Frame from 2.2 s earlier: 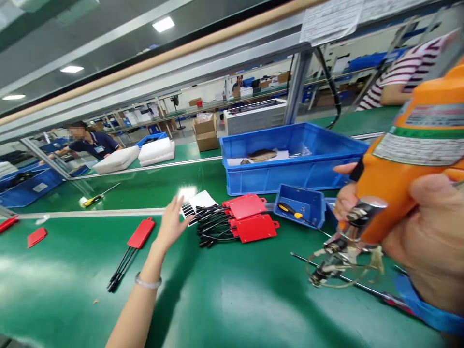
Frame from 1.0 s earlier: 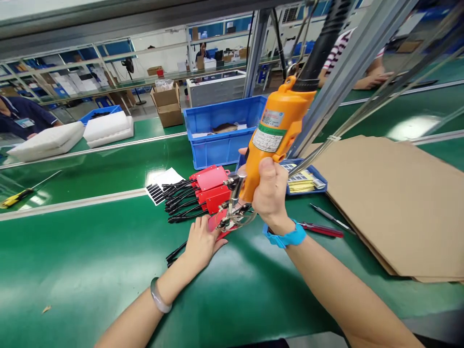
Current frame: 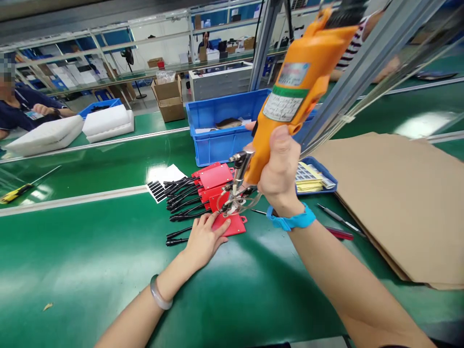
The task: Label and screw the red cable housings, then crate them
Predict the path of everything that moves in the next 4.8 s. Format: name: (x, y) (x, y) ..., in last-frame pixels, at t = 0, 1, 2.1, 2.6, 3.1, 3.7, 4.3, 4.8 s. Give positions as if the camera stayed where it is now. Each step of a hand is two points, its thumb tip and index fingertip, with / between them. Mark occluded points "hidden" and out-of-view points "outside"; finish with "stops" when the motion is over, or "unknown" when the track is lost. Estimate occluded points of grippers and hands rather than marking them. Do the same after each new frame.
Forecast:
orange electric screwdriver: (289, 102) hidden (265, 123) (288, 143) (283, 157) (257, 55) (234, 90) (234, 90)
red cable housing: (231, 225) (233, 224) (234, 224) (236, 227) (231, 228) (234, 220) (235, 223) (249, 236)
left hand: (227, 238)/(230, 220) (224, 239)/(225, 221) (221, 237)/(225, 222) (228, 238)/(227, 224) (223, 232)/(222, 227) (228, 242)/(219, 210) (223, 233)/(219, 214) (224, 233)/(230, 239)

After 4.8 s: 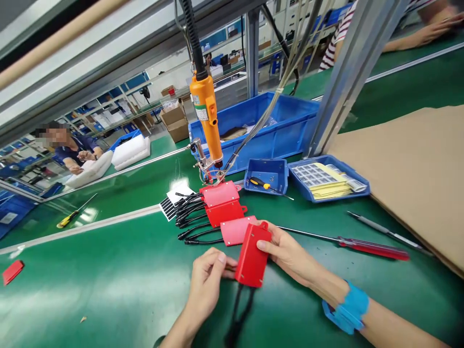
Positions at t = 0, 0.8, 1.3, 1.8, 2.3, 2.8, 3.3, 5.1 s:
red cable housing: (253, 255) (280, 269) (279, 267) (279, 267) (279, 267) (279, 267) (278, 268) (270, 264)
red cable housing: (225, 215) (232, 223) (214, 257) (210, 264) stops
red cable housing: hidden (220, 193) (220, 193) (190, 211) (182, 275) stops
red cable housing: hidden hidden hidden (221, 207) (221, 207) (220, 208) (160, 266) (154, 274)
left hand: (225, 253)/(233, 259) (233, 249)/(225, 220) (204, 261)/(205, 229) (187, 228)/(182, 205) (200, 234)/(192, 213) (206, 220)/(212, 201) (166, 281)/(155, 259) (173, 290)/(176, 286)
right hand: (256, 237)/(251, 224) (267, 232)/(272, 238) (300, 203)/(295, 200) (285, 221)/(278, 218) (270, 233)/(263, 231) (274, 224)/(267, 223) (267, 259)/(263, 244) (276, 297)/(274, 272)

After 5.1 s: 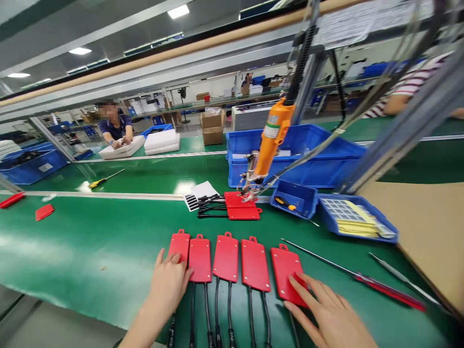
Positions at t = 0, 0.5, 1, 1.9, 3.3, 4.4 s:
red cable housing: (289, 274) (290, 283) stops
red cable housing: (238, 200) (240, 199) (230, 193) (152, 238) (158, 251) (165, 253)
red cable housing: hidden hidden hidden (237, 198) (142, 248) (144, 247)
red cable housing: (244, 213) (244, 213) (244, 213) (290, 251) (329, 281) (334, 297)
left hand: (190, 268)/(191, 267) (225, 222)/(230, 203) (218, 202)/(220, 189) (221, 206)/(223, 190) (164, 272)/(153, 250) (259, 287)/(260, 262)
right hand: (290, 302)/(289, 282) (296, 307)/(302, 279) (278, 263)/(266, 253) (309, 268)/(276, 248) (349, 340)/(342, 304) (364, 347)/(351, 316)

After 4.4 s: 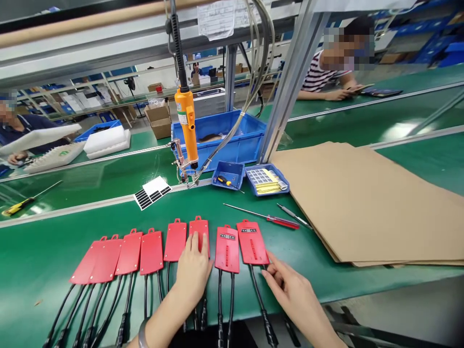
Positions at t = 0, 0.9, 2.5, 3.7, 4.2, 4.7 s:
red cable housing: (227, 248) (227, 248) (227, 248) (227, 248) (221, 247) (215, 245)
red cable housing: (199, 237) (205, 247) stops
red cable housing: (152, 251) (152, 247) (163, 250) stops
red cable housing: (107, 259) (107, 259) (114, 261) (122, 265) (122, 262) (122, 257)
red cable housing: (88, 262) (88, 262) (88, 262) (97, 270) (93, 264) (94, 256)
red cable housing: (252, 243) (250, 243) (237, 242) hidden hidden (229, 230)
left hand: (204, 256)/(205, 235) (170, 256)/(168, 240) (97, 277)/(101, 257) (69, 305)/(101, 276) (89, 295)/(115, 270) (103, 276)/(128, 260)

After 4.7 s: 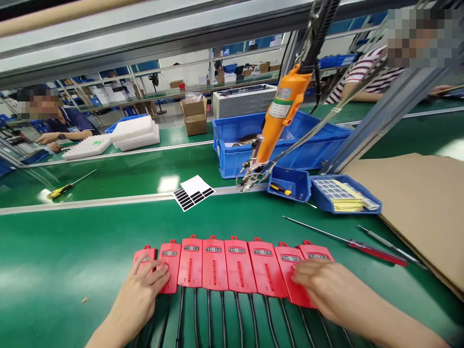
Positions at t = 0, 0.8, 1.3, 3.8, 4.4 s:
red cable housing: (294, 274) (295, 263) (294, 264) hidden (320, 293)
red cable housing: (267, 268) (262, 256) (275, 282) stops
red cable housing: (214, 264) (214, 262) (216, 277) stops
red cable housing: (169, 266) (168, 259) (168, 258) (164, 287) (164, 287)
red cable housing: (144, 263) (142, 273) (148, 249) (140, 285) (140, 285)
red cable housing: (319, 259) (324, 263) (322, 257) (384, 286) (384, 286)
white sheet of black labels: (194, 192) (194, 192) (194, 192) (384, 330) outside
black label sticker: hidden hidden hidden outside (304, 254)
left hand: (151, 287)/(178, 272) (208, 298)/(219, 264) (175, 292)/(178, 242) outside (292, 261)/(301, 257)
right hand: (304, 280)/(281, 281) (252, 289)/(236, 279) (292, 295)/(278, 254) outside (444, 305)/(401, 296)

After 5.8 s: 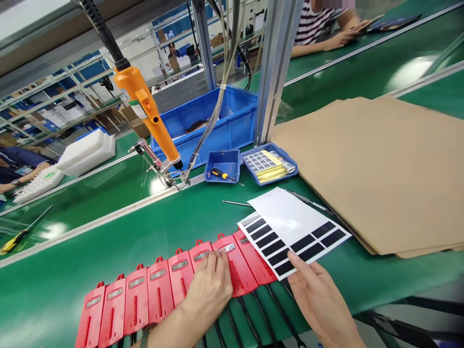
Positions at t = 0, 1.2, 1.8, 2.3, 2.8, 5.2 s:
white sheet of black labels: (291, 230) (329, 235) (322, 231) (318, 230) (307, 234) hidden
black label sticker: hidden (242, 231) (252, 237) (252, 237) (249, 240) (248, 240)
left hand: (215, 268)/(224, 250) (234, 241)/(242, 234) (246, 242)/(248, 240) (246, 242)/(246, 240) (236, 252)/(250, 240) (193, 263)/(198, 257)
right hand: (291, 252)/(306, 279) (303, 247)/(293, 246) (307, 243)/(292, 238) (306, 243)/(296, 250) (298, 252)/(293, 251) unknown

